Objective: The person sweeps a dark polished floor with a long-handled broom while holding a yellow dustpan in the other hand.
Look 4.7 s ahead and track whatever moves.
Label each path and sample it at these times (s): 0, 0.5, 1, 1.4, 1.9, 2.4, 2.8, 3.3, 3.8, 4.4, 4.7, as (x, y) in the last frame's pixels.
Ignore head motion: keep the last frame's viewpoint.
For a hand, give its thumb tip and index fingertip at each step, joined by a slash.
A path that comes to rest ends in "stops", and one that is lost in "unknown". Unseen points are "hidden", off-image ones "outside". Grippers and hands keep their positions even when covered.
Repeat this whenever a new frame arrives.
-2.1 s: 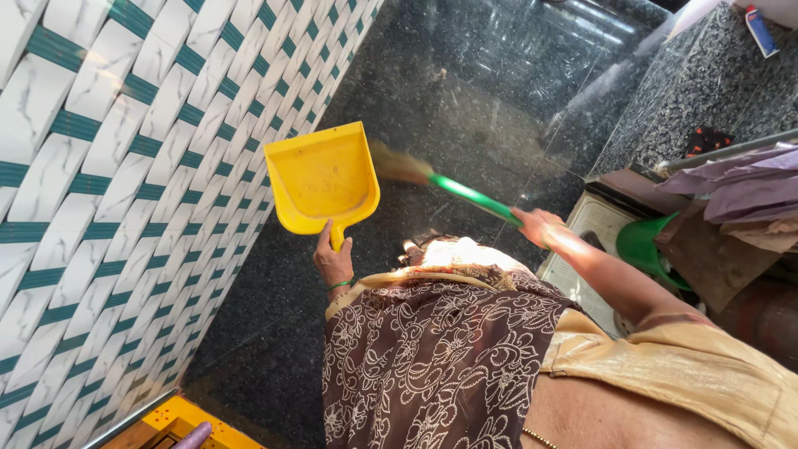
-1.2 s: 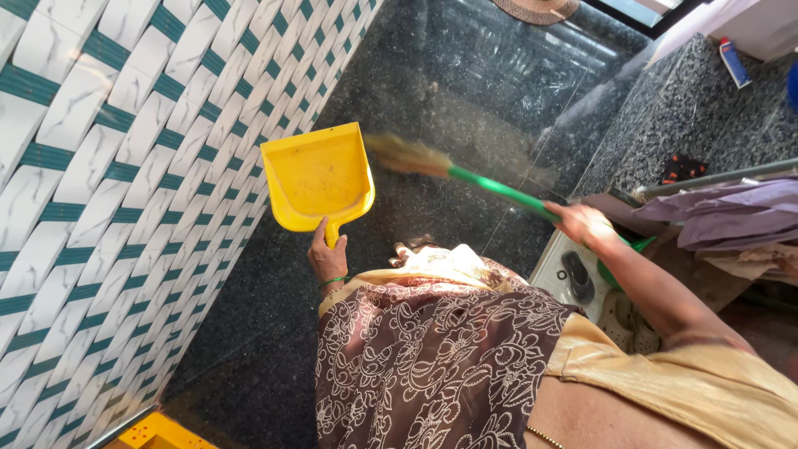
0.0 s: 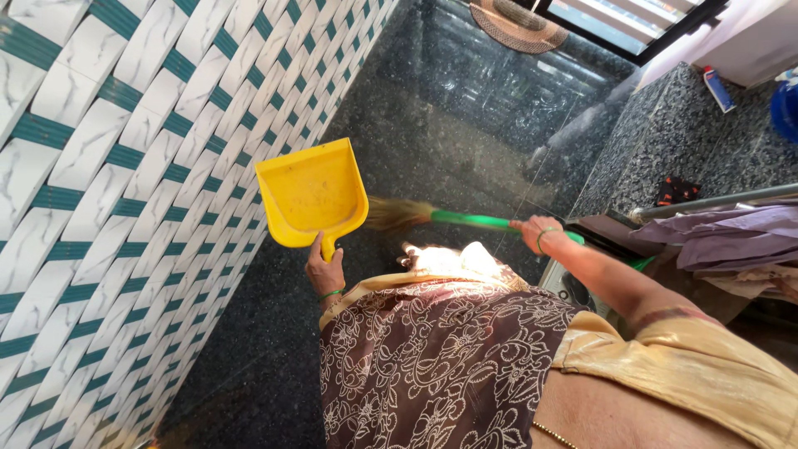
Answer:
yellow plastic dustpan: (313, 193) (308, 194) (320, 166) (326, 160) (343, 143) (366, 122) (368, 123) (365, 123) (366, 125) (368, 102) (377, 91)
grass broom with green handle: (456, 218) (448, 151) (404, 190) (430, 107) (469, 166) (479, 108) (515, 135) (518, 166) (468, 115) (584, 119) (531, 92)
left hand: (341, 250)/(321, 232) (336, 249)/(315, 232) (349, 223)/(329, 207) (359, 215)/(338, 200) (372, 200)/(352, 183) (392, 182)/(372, 166) (393, 182)/(374, 165) (390, 184)/(371, 166) (391, 182)/(372, 165) (396, 159)/(376, 141) (405, 150)/(386, 133)
right hand: (526, 233)/(506, 218) (501, 192)/(488, 177) (467, 207)/(452, 199) (467, 141)/(464, 135) (535, 208)/(527, 190) (528, 139)/(517, 126) (572, 197)/(575, 179) (535, 212)/(538, 208) (492, 157)/(496, 153) (574, 162)/(584, 156) (550, 137)/(553, 131)

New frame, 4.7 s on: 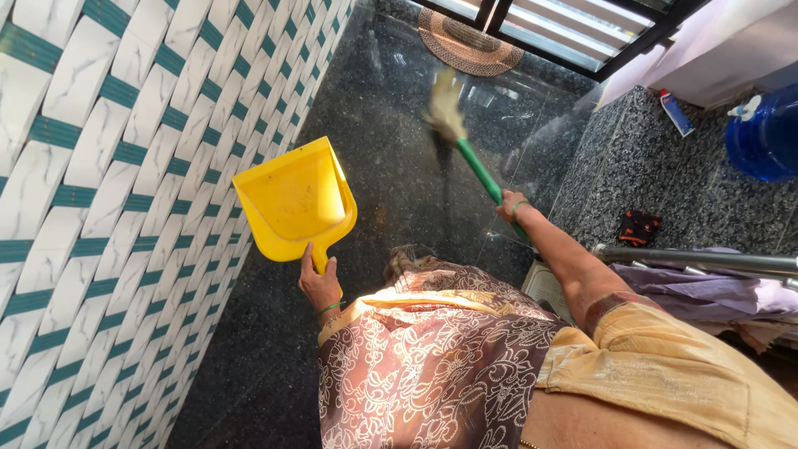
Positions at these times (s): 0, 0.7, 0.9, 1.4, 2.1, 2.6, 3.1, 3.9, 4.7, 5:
yellow plastic dustpan: (295, 201) (268, 176) (274, 175) (308, 169) (346, 174) (349, 167) (345, 175) (345, 189) (342, 198) (317, 186)
grass broom with green handle: (473, 160) (444, 157) (435, 156) (432, 151) (437, 94) (441, 169) (452, 120) (456, 179) (489, 196) (429, 160)
left hand: (333, 259)/(311, 243) (305, 231)/(276, 233) (307, 227)/(284, 229) (327, 207)/(319, 210) (346, 197)/(339, 199) (351, 187)/(350, 195) (348, 196)/(343, 200) (349, 211)/(344, 215) (359, 236)/(345, 229) (341, 235)/(329, 229)
right hand: (494, 208)/(499, 198) (463, 197)/(476, 196) (446, 193)/(457, 198) (449, 195)/(457, 183) (482, 136)/(475, 110) (505, 196)/(490, 178) (493, 161)/(491, 140) (504, 226)/(504, 207) (505, 243)/(510, 221) (451, 203)/(452, 182)

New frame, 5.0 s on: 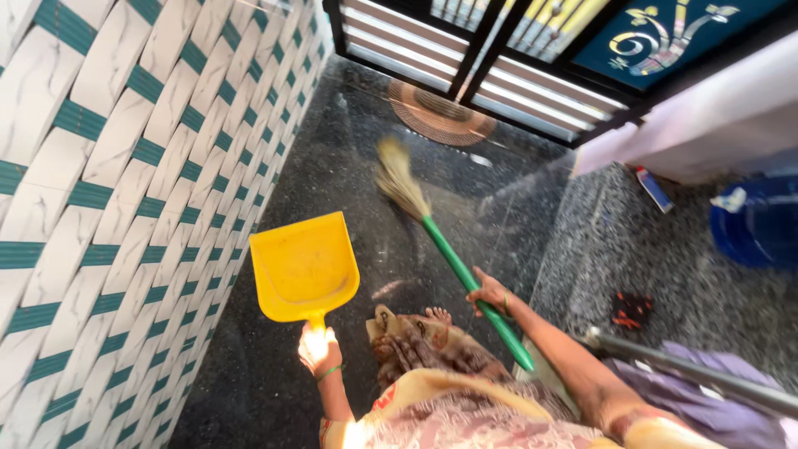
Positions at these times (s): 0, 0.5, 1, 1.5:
yellow plastic dustpan: (305, 268) (280, 251) (263, 225) (269, 221)
grass broom with green handle: (440, 241) (482, 217) (478, 213) (489, 108)
left hand: (332, 330)/(316, 321) (301, 330)/(274, 318) (293, 311)/(260, 300) (326, 306)/(291, 301)
right hand: (466, 296)/(465, 267) (544, 332)/(547, 305) (515, 289)/(518, 273) (548, 182)/(554, 167)

